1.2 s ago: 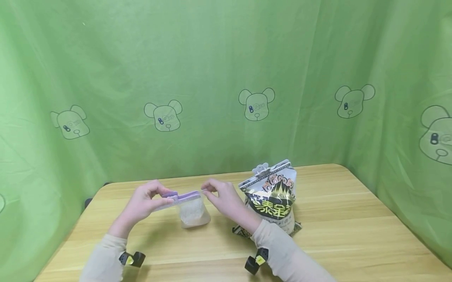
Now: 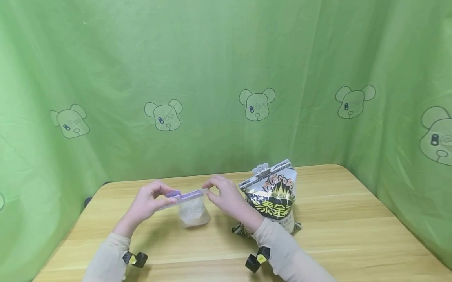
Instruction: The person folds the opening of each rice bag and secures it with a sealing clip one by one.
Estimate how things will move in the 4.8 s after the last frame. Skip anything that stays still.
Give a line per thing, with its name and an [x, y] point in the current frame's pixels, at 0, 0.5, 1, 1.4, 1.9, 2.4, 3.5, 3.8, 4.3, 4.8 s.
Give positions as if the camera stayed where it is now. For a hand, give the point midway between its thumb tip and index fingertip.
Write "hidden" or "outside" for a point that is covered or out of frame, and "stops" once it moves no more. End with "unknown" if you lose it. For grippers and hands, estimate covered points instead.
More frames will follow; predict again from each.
purple sealing clip: [182, 197] [183, 197] [185, 197] [186, 196] [186, 196] [187, 195] [188, 194] [190, 194] [193, 193] hidden
left hand: [186, 197] [187, 197] [190, 197] [191, 196] [192, 196] [192, 195] [193, 195] [195, 194] [198, 194] unknown
right hand: [216, 189] [217, 188] [218, 189] [217, 188] [217, 183] [220, 186] [213, 213] stops

